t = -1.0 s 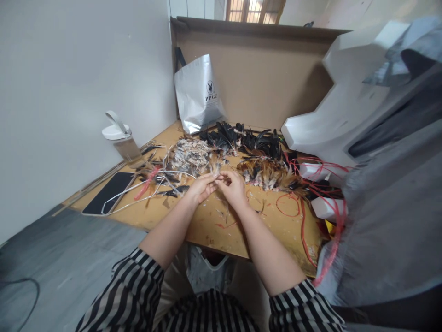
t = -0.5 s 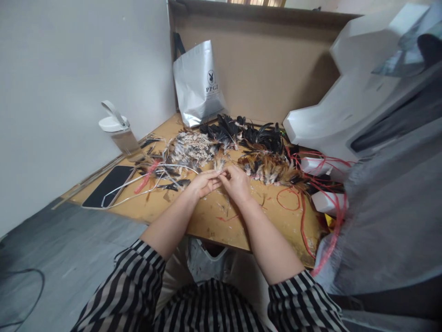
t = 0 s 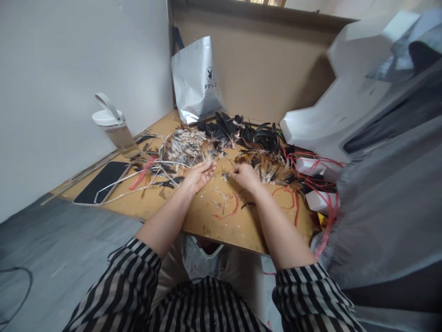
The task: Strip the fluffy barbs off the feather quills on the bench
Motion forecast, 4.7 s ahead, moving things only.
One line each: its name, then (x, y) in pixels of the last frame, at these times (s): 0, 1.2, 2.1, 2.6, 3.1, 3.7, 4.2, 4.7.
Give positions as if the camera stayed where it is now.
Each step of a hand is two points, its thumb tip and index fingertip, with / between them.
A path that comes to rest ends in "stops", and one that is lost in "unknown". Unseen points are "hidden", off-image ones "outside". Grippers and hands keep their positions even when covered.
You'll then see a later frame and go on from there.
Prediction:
left hand: (211, 164)/(212, 162) (216, 169)/(218, 166) (214, 165)/(214, 167) (213, 165)/(214, 166) (216, 169)/(218, 167) (219, 169)/(219, 170) (219, 170)/(220, 172) (214, 166)/(217, 166)
right hand: (232, 174)/(233, 177) (221, 160)/(221, 162) (226, 171)/(229, 175) (224, 172)/(225, 175) (219, 164)/(219, 165) (219, 164)/(220, 166) (219, 165)/(221, 168) (214, 172)/(213, 166)

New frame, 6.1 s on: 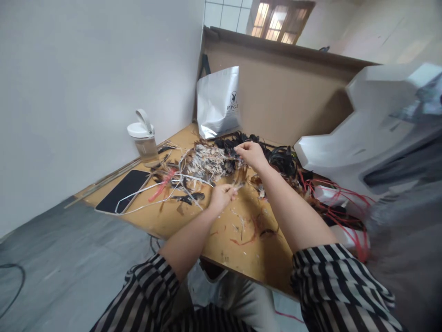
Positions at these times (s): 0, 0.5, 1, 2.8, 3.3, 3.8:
small bunch of brown feathers: (238, 180) (226, 184) (240, 180) (217, 168) (220, 167) (227, 167)
clump of brown feathers with white fluffy ends: hidden (208, 150) (227, 139) (242, 194) stops
left hand: (236, 188)/(237, 193) (239, 195)/(240, 198) (236, 189)/(239, 193) (223, 175)/(223, 179) (225, 176)/(225, 178) (230, 179)/(231, 181)
right hand: (235, 148)/(236, 152) (208, 152)/(215, 149) (225, 140)/(227, 137) unknown

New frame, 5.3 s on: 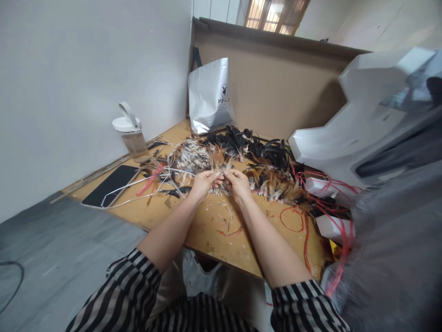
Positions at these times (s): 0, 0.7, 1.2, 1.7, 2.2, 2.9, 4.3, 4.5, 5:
small bunch of brown feathers: (218, 162) (222, 164) (208, 159) (217, 164) (218, 166) (221, 167) (212, 164) (217, 167) (220, 168)
right hand: (225, 171)/(225, 174) (224, 173)/(225, 175) (225, 179)/(225, 181) (222, 183)/(223, 185) (226, 174)/(226, 175) (224, 174)/(227, 179) (227, 175)/(231, 175) stops

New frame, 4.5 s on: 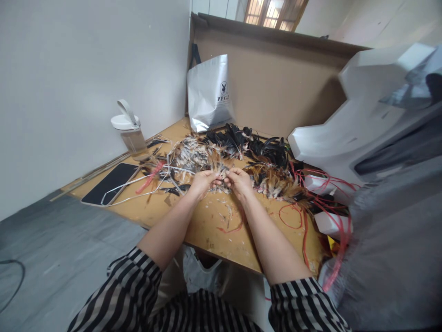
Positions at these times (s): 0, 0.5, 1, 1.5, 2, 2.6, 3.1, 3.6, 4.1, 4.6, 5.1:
small bunch of brown feathers: (217, 165) (219, 166) (218, 167) (209, 163) (221, 166) (226, 167) (226, 170) (230, 172) (230, 171) (224, 167) (223, 163)
short piece of red string: (236, 228) (236, 228) (236, 228) (236, 228) (236, 228) (236, 228) (236, 228) (236, 228) (236, 228) (236, 228) (234, 210)
left hand: (221, 174)/(221, 176) (223, 176)/(223, 178) (225, 177)/(223, 181) (219, 171)/(219, 174) (227, 179)/(226, 183) (229, 183)/(228, 186) (228, 183)/(227, 189) (228, 184)/(228, 188) (228, 185)/(229, 189) (228, 181)/(228, 184) (225, 176)/(226, 177)
right hand: (226, 172)/(230, 172) (225, 172)/(228, 172) (225, 174)/(227, 173) (226, 173)/(229, 172) (226, 175)/(228, 178) (229, 179)/(230, 182) (229, 180)/(231, 186) (228, 181)/(230, 188) (227, 179)/(231, 187) (243, 189)/(242, 188) unknown

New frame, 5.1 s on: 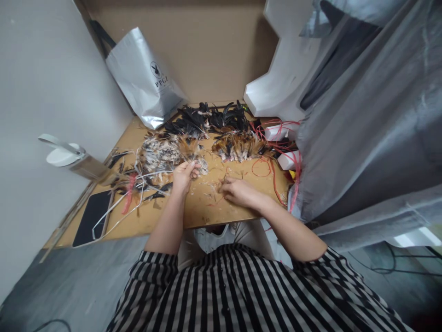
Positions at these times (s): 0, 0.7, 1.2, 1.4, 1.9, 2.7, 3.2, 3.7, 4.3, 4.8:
small bunch of brown feathers: (189, 152) (193, 154) (194, 157) (195, 157) (195, 159) (194, 158) (194, 158) (195, 158) (194, 158) (191, 156)
short piece of red string: (215, 186) (206, 169) (206, 169) (206, 170) (205, 172) (203, 175) (204, 175) (204, 175) (204, 175) (202, 167)
left hand: (195, 164)/(197, 163) (196, 165)/(200, 164) (202, 169)/(205, 169) (203, 169)/(205, 170) (205, 170)/(206, 172) (203, 169)/(204, 171) (204, 170)/(205, 171) (203, 169)/(204, 170) (205, 169)/(204, 173) (197, 166)/(198, 167)

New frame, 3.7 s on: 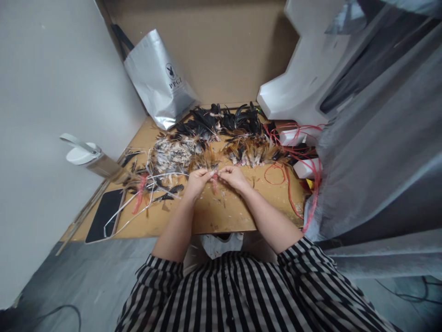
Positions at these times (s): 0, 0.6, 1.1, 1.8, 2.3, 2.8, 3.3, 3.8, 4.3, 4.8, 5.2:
short piece of red string: (214, 180) (214, 180) (212, 171) (208, 176) (210, 172) (215, 176) (215, 176) (216, 177) (216, 175) (216, 176) (220, 168)
left hand: (214, 174)/(215, 175) (215, 174)/(214, 177) (207, 171)/(208, 171) (203, 176)/(203, 177) (207, 170)/(210, 169) (213, 173)/(213, 176) (214, 173)/(214, 177) (215, 174)/(215, 178) (215, 173)/(215, 178) (214, 174)/(214, 178) (203, 171)/(204, 171)
right hand: (217, 174)/(219, 176) (217, 175)/(218, 176) (223, 169)/(225, 170) (245, 155)/(247, 156) (230, 165)/(230, 166) (216, 175)/(216, 177) (217, 175)/(217, 177) (217, 176)/(218, 177) (217, 175)/(217, 177) (218, 175)/(219, 178) (232, 164)/(233, 164)

